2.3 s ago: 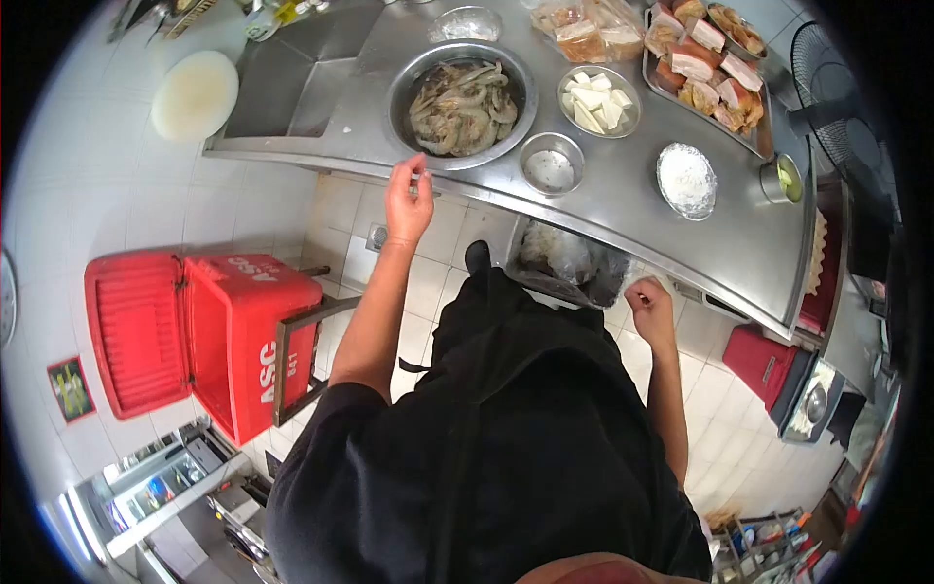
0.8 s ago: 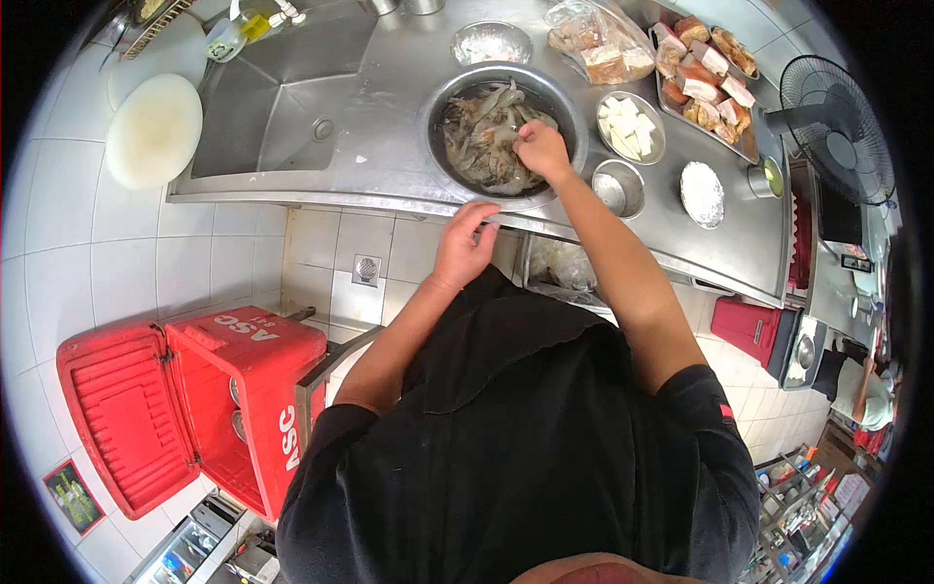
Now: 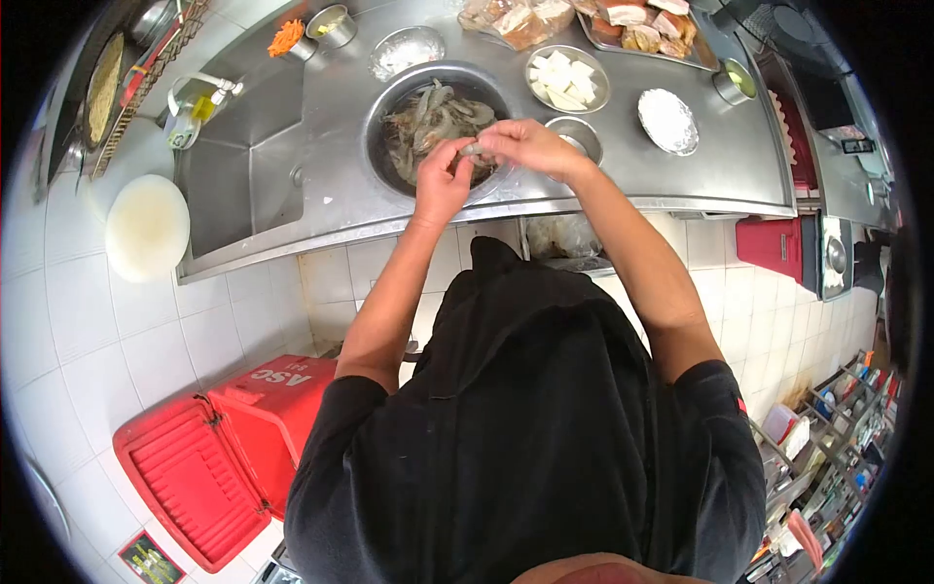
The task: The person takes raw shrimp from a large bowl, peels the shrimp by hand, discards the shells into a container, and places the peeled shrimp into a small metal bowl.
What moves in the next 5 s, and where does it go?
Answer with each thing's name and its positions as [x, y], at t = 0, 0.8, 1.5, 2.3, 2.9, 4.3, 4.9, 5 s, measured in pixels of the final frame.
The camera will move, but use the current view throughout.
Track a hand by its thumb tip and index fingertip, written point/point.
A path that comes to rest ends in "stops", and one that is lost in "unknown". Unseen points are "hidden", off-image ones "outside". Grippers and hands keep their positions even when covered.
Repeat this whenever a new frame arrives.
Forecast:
raw grey shrimp: [471, 149] [569, 171] [588, 199] [593, 212] [611, 212] [605, 221] [590, 215] [602, 216]
left hand: [472, 160]/[474, 143] [553, 177]/[557, 169] [577, 198]/[577, 192] [586, 218]/[590, 209] [593, 212]/[601, 201] [599, 218]/[600, 212] [581, 223]/[588, 203] [584, 227]/[593, 206]
right hand: [484, 144]/[483, 141] [576, 182]/[574, 172] [632, 227]/[630, 216] [598, 215]/[599, 211] [613, 215]/[608, 202] [608, 221]/[609, 220] [617, 231]/[619, 220] [611, 228]/[612, 216]

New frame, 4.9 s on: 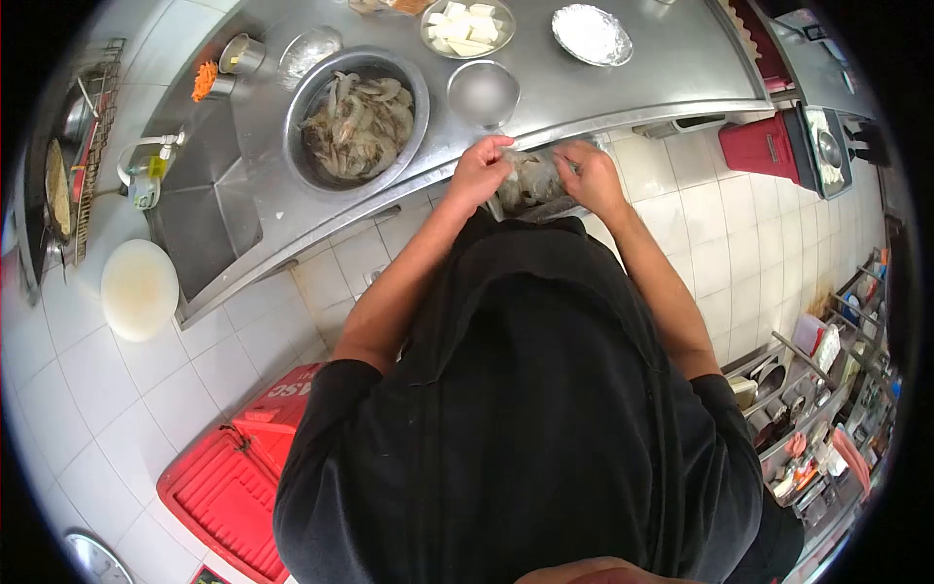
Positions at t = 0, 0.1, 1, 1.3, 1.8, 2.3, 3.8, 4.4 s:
raw grey shrimp: [514, 155] [522, 152] [522, 157] [518, 150] [525, 160] [500, 94] [483, 97] [483, 97]
raw grey shrimp: hidden hidden hidden hidden hidden hidden [365, 134] [489, 147]
left hand: [511, 166]/[515, 142] [515, 169]/[521, 145] [515, 166]/[519, 136] [506, 157]/[508, 129] [509, 167]/[520, 140] [484, 107]/[482, 73] [361, 153]/[353, 133] [484, 152]/[487, 136]
right hand: [554, 164]/[554, 151] [540, 162]/[538, 149] [569, 146]/[562, 150] [573, 171]/[574, 169] [545, 157]/[538, 159] [557, 165]/[559, 163] [367, 138]/[365, 115] [493, 157]/[501, 146]

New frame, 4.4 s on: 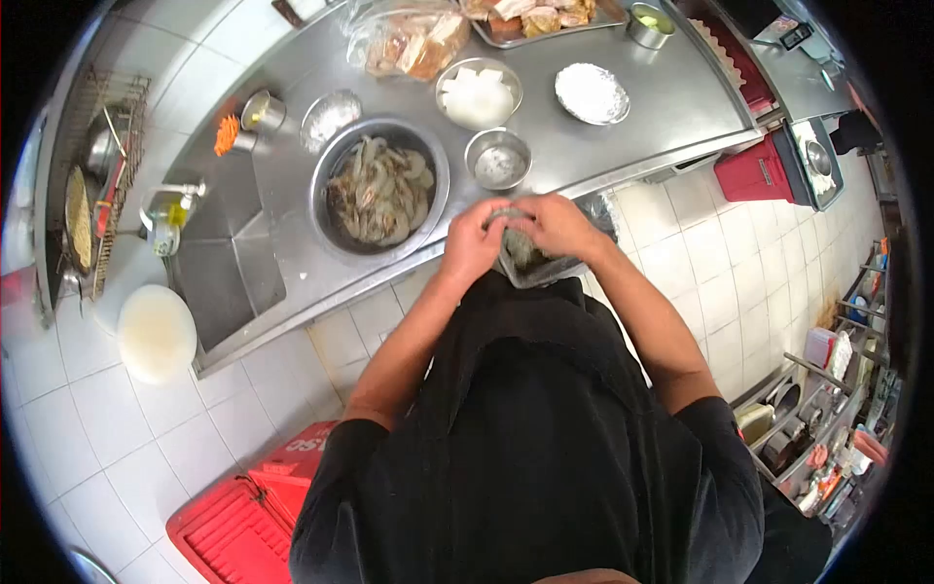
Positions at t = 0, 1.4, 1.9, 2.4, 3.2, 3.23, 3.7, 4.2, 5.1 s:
raw grey shrimp: [508, 215] [532, 228] [545, 224] [557, 220] [540, 216] [540, 216] [538, 218] [537, 226] [497, 169]
left hand: [503, 219]/[506, 204] [526, 236]/[535, 202] [536, 225]/[543, 195] [546, 220]/[554, 203] [536, 224]/[532, 209] [536, 224]/[530, 209] [537, 228]/[534, 206] [533, 233]/[532, 208] [486, 173]/[483, 144]
right hand: [512, 224]/[518, 213] [543, 234]/[546, 232] [556, 225]/[550, 218] [567, 217]/[561, 211] [589, 212]/[584, 205] [588, 213]/[583, 205] [557, 228]/[551, 220] [552, 224]/[551, 222] [583, 227]/[581, 212]

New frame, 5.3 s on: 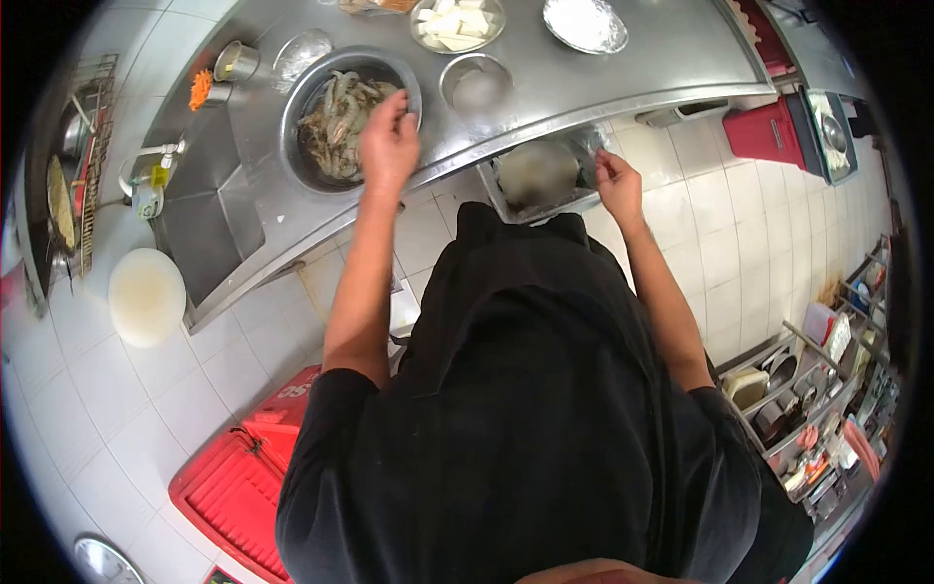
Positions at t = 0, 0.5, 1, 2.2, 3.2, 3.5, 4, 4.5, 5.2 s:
raw grey shrimp: hidden hidden hidden [355, 129] [511, 148] [508, 147] [502, 154] [503, 150] [523, 157]
left hand: [410, 115]/[403, 92] [370, 126]/[363, 106] [363, 126]/[358, 106] [350, 151]/[337, 133] [503, 152]/[501, 143] [500, 149]/[500, 142] [500, 160]/[502, 144] [503, 165]/[505, 143] [511, 156]/[513, 142]
right hand: [599, 165]/[599, 153] [622, 180]/[623, 173] [614, 169]/[611, 164] [356, 123]/[358, 121] [522, 155]/[529, 157] [547, 162]/[543, 154] [513, 164]/[515, 154] [523, 153]/[517, 152] [533, 153]/[523, 148]

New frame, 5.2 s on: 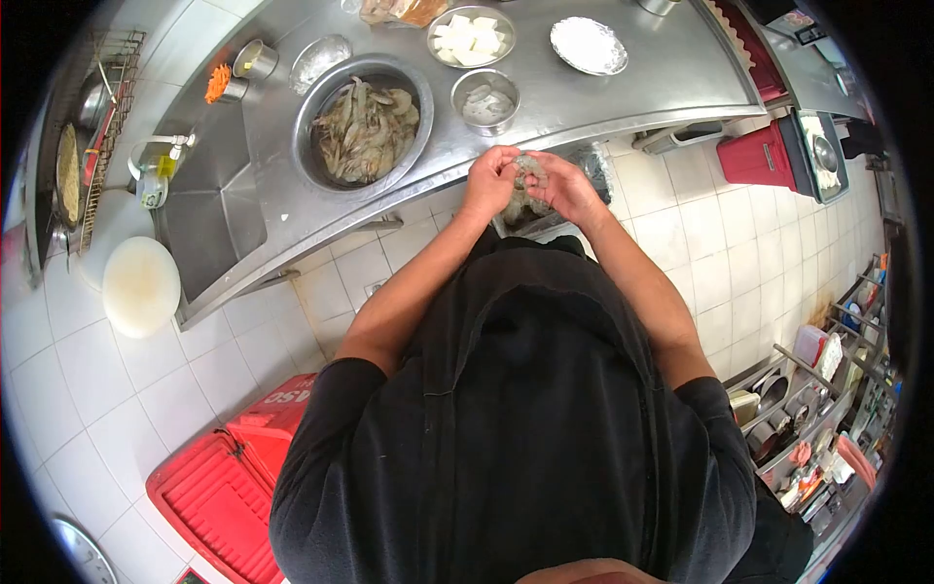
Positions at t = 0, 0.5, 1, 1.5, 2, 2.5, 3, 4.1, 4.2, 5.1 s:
raw grey shrimp: [527, 166] [531, 172] [534, 178] [533, 177] [526, 165] [522, 171] [526, 171] [494, 112] [492, 101] hidden
left hand: [516, 166]/[517, 153] [518, 172]/[518, 162] [524, 168]/[527, 165] [532, 167]/[532, 157] [524, 174]/[522, 154] [520, 180]/[526, 149] [522, 182]/[527, 146] [495, 131]/[487, 99] [488, 111]/[477, 79] [349, 212]/[344, 198]
right hand: [537, 163]/[528, 158] [530, 169]/[529, 166] [539, 179]/[540, 173] [546, 171]/[543, 169] [571, 163]/[569, 157] [535, 178]/[538, 177] [536, 179]/[532, 173] [577, 170]/[571, 156] [568, 168]/[566, 162] [356, 114]/[359, 106]

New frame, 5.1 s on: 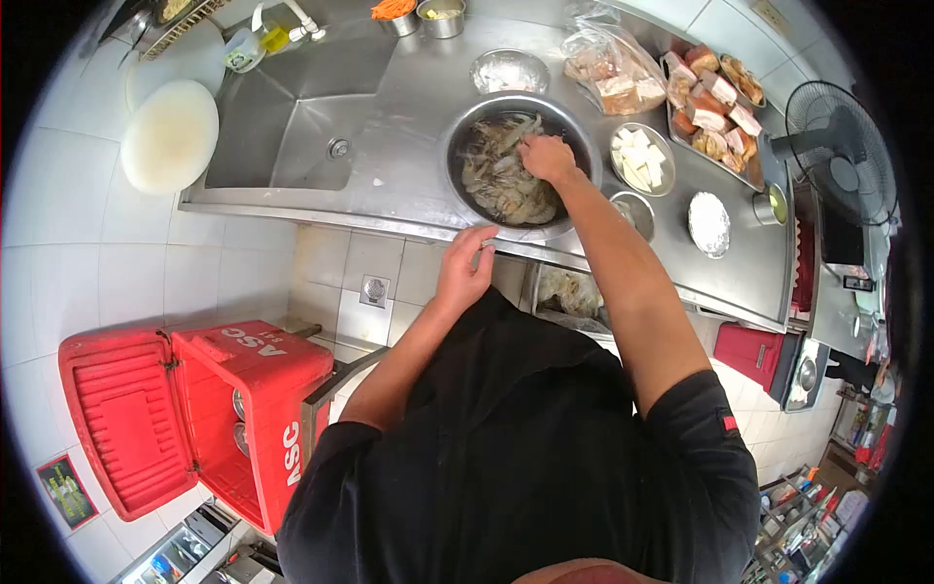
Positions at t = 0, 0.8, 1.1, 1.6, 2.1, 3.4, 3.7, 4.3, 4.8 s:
raw grey shrimp: hidden [549, 185] [569, 234] [608, 283] [623, 306] [613, 287] [630, 287] [626, 287] [615, 280]
left hand: [489, 246]/[494, 231] [513, 234]/[517, 218] [557, 240]/[562, 223] [600, 286]/[603, 276] [614, 304]/[616, 299] [613, 291]/[614, 288] [620, 286]/[625, 281] [626, 287]/[627, 278] [609, 284]/[613, 266]
right hand: [523, 150]/[525, 143] [560, 202]/[558, 184] [574, 247]/[574, 229] [613, 295]/[621, 298] [629, 323]/[639, 327] [621, 290]/[620, 284] [628, 292]/[626, 285] [637, 292]/[637, 285] [644, 296]/[644, 286]

